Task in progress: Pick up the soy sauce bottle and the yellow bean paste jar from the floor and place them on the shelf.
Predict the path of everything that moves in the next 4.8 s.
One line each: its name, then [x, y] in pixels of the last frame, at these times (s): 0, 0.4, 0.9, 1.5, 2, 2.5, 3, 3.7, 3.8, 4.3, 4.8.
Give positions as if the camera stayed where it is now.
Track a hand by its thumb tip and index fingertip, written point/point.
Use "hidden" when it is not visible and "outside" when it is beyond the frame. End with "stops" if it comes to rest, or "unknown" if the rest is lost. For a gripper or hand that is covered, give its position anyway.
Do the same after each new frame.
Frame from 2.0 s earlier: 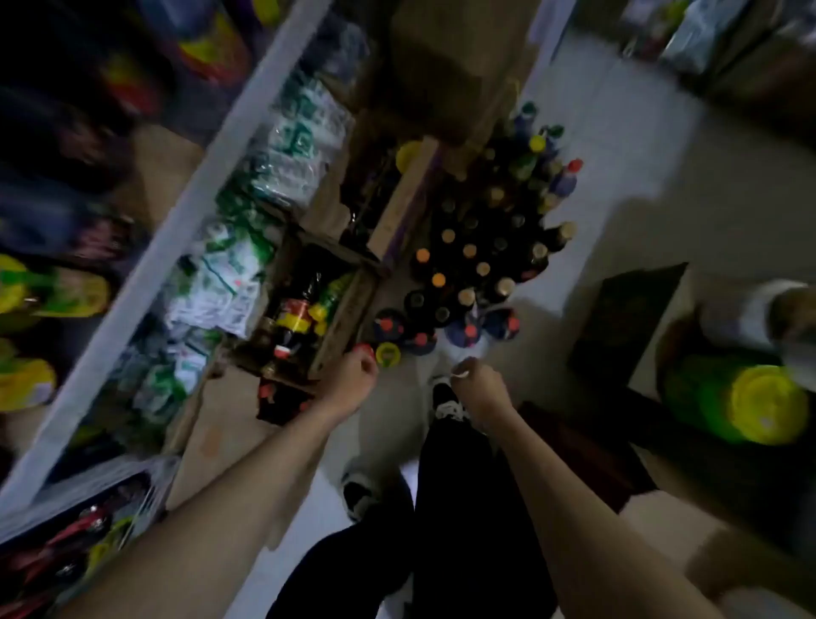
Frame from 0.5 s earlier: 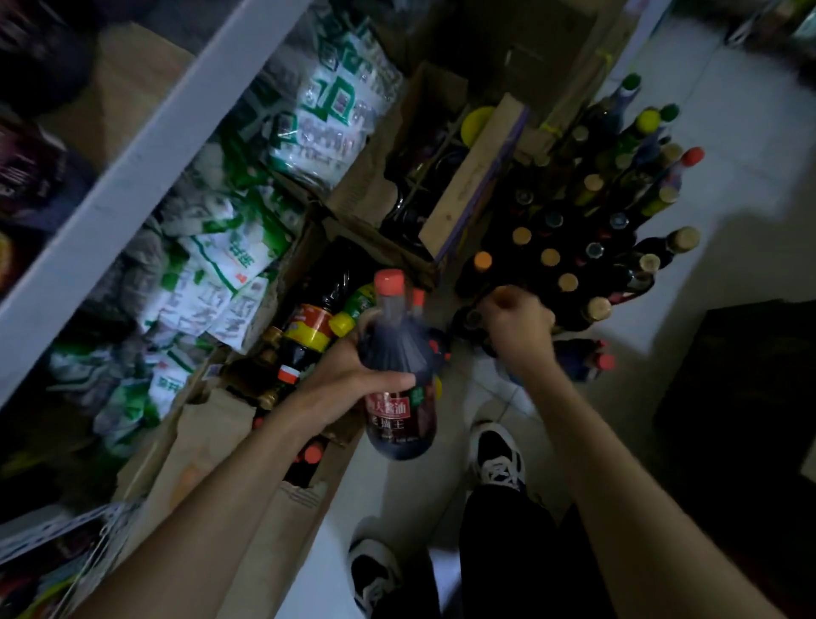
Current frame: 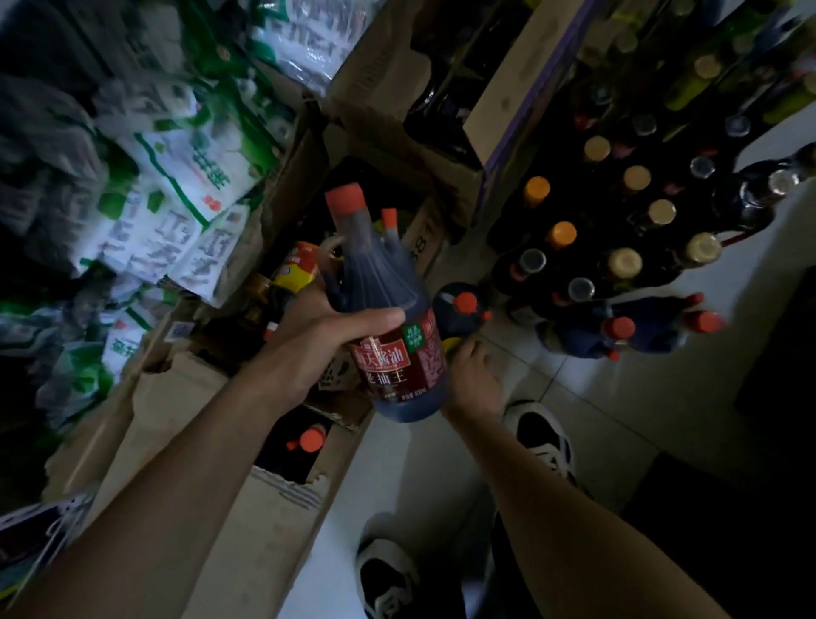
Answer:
soy sauce bottle with dark red label: [386, 316] [360, 336] [253, 229] hidden [363, 42] hidden hidden outside outside outside outside
yellow-lidded bean paste jar: [453, 350] [473, 374] [498, 279] hidden outside [75, 18] outside outside outside outside outside
left hand: [398, 317]/[391, 270] [371, 333]/[364, 293] [294, 228]/[287, 115] unknown
right hand: [439, 368]/[467, 339] [457, 380]/[493, 366] [454, 320]/[517, 230] unknown

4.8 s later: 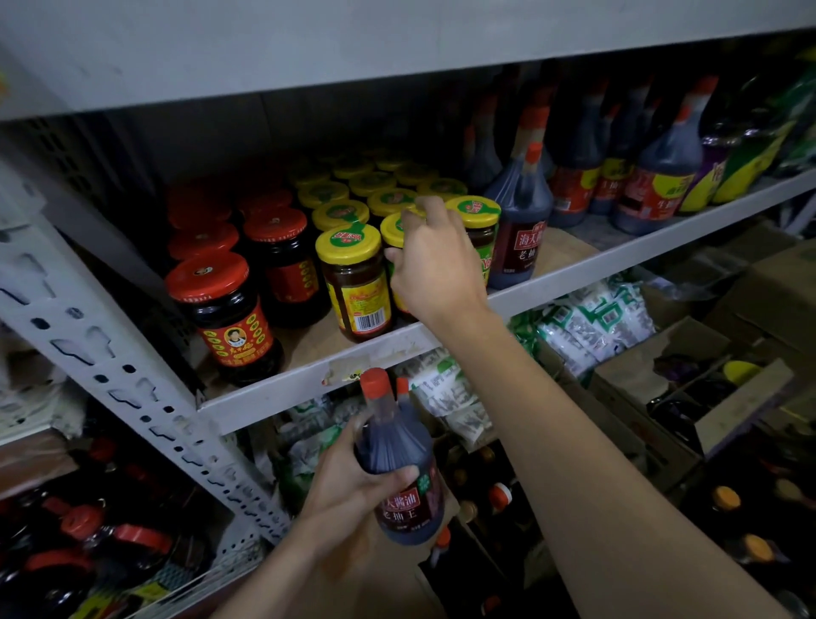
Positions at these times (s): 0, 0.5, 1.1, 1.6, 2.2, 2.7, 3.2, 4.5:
soy sauce bottle with dark red label: [399, 465] [435, 431] [624, 321] [657, 189] [568, 189] stops
yellow-lidded bean paste jar: [405, 259] [421, 261] [421, 261] [421, 261] [421, 261] [421, 261] [421, 261] [418, 278]
yellow-lidded bean paste jar: [356, 281] [356, 281] [356, 281] [356, 281] [356, 281] [356, 281] [365, 293] [327, 297]
left hand: [419, 468]/[390, 406] [449, 428]/[427, 373] [655, 318]/[620, 282] [720, 189]/[651, 155] [552, 164]/[556, 163] [441, 227]/[436, 212] [398, 232]/[379, 206] [342, 291]/[325, 221]
right hand: [391, 247]/[408, 213] [469, 271]/[469, 235] [661, 275]/[630, 291] [624, 241]/[697, 162] [549, 223]/[594, 159] [551, 235]/[594, 187] [483, 271]/[476, 257] [413, 296]/[432, 226]

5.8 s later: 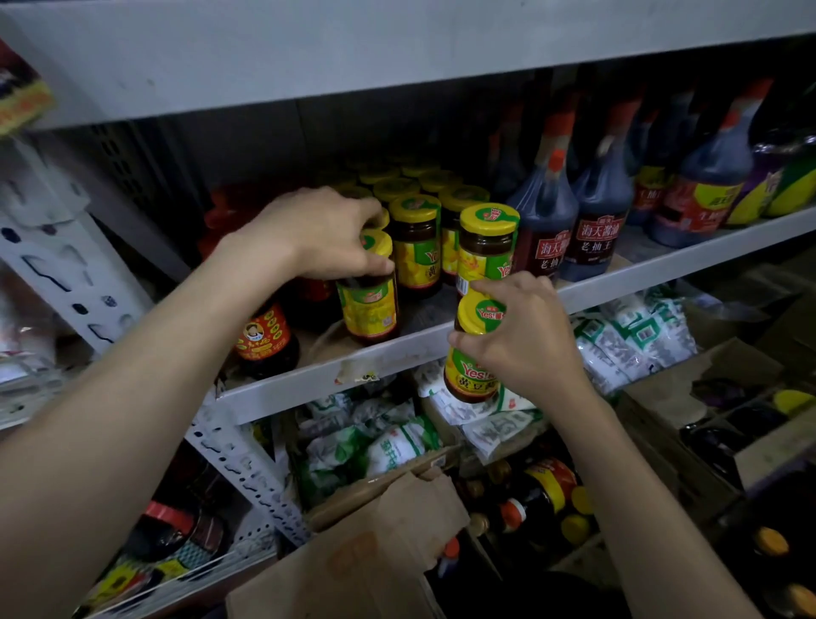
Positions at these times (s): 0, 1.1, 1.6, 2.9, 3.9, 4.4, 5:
yellow-lidded bean paste jar: [477, 347] [453, 362] [461, 362] [484, 368] [496, 369] [492, 344] [421, 278]
yellow-lidded bean paste jar: [367, 288] [350, 291] [364, 297] [364, 297] [364, 297] [364, 297] [359, 289]
yellow-lidded bean paste jar: [486, 248] [486, 248] [486, 248] [483, 259] [474, 261] [478, 253] [484, 257]
left hand: [396, 264]/[381, 220] [348, 286]/[365, 215] [417, 223]/[381, 185] [509, 243]/[497, 210] [478, 252]/[508, 199] [472, 231]/[485, 196] [366, 281]/[360, 223]
right hand: [450, 328]/[474, 271] [424, 346]/[448, 287] [434, 345]/[458, 287] [462, 350]/[486, 296] [476, 352]/[500, 296] [471, 327]/[488, 272] [397, 253]/[389, 201]

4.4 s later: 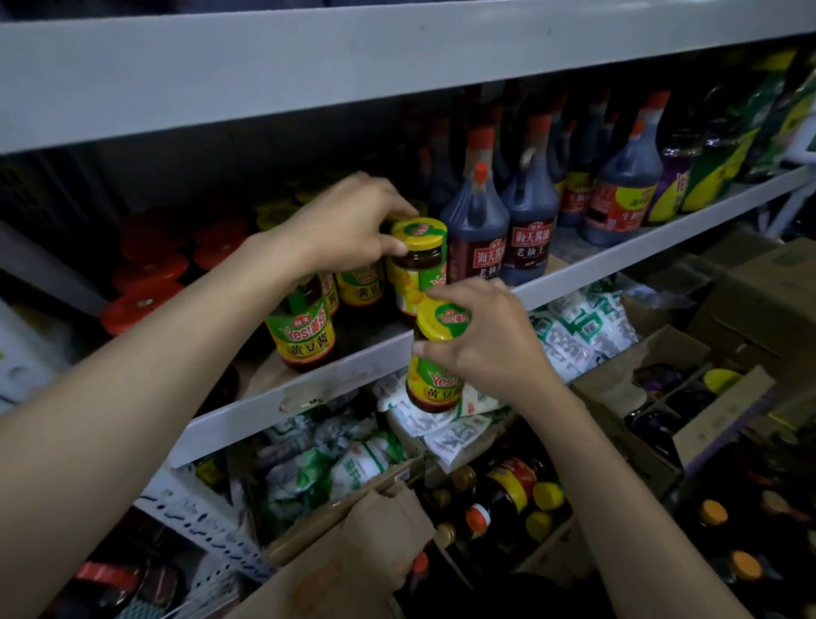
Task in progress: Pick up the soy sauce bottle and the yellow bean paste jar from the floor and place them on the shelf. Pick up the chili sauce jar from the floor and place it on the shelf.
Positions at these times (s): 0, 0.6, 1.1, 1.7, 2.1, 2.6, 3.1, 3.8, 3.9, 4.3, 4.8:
yellow-lidded bean paste jar: [439, 355] [351, 294] [362, 295] [365, 284] stops
yellow-lidded bean paste jar: [301, 319] [295, 313] [297, 312] [314, 308] [317, 307] [311, 295] stops
red-lidded chili sauce jar: hidden hidden hidden hidden hidden [575, 618] [575, 618] [706, 582] [724, 551] [669, 463] [423, 397]
left hand: [407, 246]/[417, 211] [301, 304]/[292, 245] [296, 307]/[299, 245] [305, 322]/[333, 236] [310, 320]/[322, 236] [597, 403]/[591, 405] [664, 564]/[641, 560] [680, 515]/[692, 536] [702, 506]/[706, 517] [682, 419]/[708, 458] [429, 352]/[472, 374]
right hand: [412, 343]/[426, 285] [329, 275]/[318, 222] [351, 274]/[332, 228] [364, 329]/[380, 309] [372, 324]/[371, 320] [600, 442]/[599, 430] outside/[597, 599] [721, 524]/[694, 484] [753, 486]/[712, 458] [679, 343]/[674, 384] [425, 305]/[430, 320]

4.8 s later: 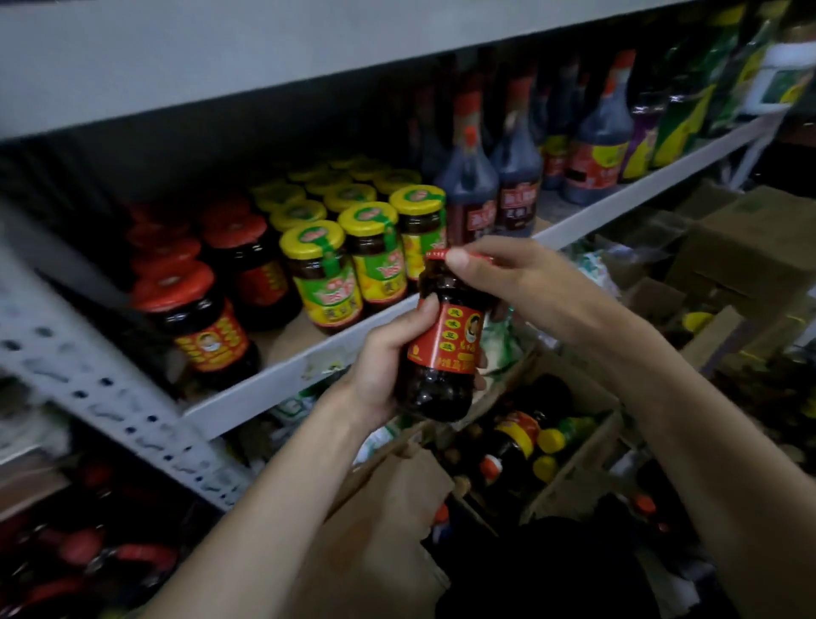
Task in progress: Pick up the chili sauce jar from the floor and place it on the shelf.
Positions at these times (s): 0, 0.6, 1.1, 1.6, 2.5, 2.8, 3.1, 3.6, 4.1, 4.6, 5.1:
red-lidded chili sauce jar: [449, 334] [323, 330] [322, 357] [336, 362] [335, 371] [335, 370] [335, 371] [324, 360] [244, 297] [255, 297] [258, 303]
red-lidded chili sauce jar: [250, 268] [250, 268] [258, 271] [262, 273] [263, 274] [263, 276] [262, 276] [260, 277] [217, 227] stops
left hand: [449, 296]/[485, 317] [216, 238]/[236, 230] [253, 240]/[267, 214] [256, 244]/[260, 202] [272, 240]/[257, 206] [251, 252]/[263, 209] [253, 248]/[259, 208] [249, 249]/[251, 209] [176, 324]/[187, 272] [189, 328]/[188, 272] [200, 327]/[188, 274]
right hand: [443, 254]/[443, 272] [294, 302]/[316, 247] [286, 334]/[306, 283] [302, 339]/[319, 292] [302, 349]/[315, 300] [303, 349]/[317, 300] [302, 352]/[316, 303] [288, 346]/[308, 291] [207, 282]/[209, 236] [229, 261]/[224, 246] [253, 301]/[199, 236]

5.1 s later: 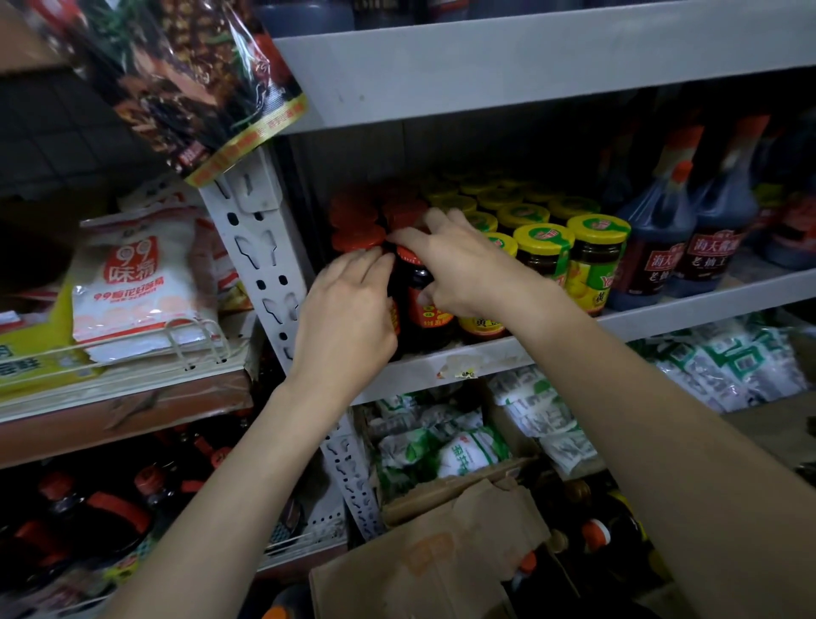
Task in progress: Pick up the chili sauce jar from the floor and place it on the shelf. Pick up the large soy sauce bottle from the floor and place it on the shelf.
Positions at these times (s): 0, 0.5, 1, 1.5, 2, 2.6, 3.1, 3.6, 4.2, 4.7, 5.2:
left hand: [378, 306]/[378, 258] [377, 306]/[386, 257] [436, 285]/[429, 243] [438, 281]/[427, 249] [457, 275]/[449, 211] outside [808, 602]/[815, 608] outside outside outside outside
right hand: [420, 294]/[392, 228] [422, 298]/[417, 237] [489, 291]/[492, 241] [487, 284]/[501, 262] [523, 282]/[514, 243] outside outside outside outside outside outside

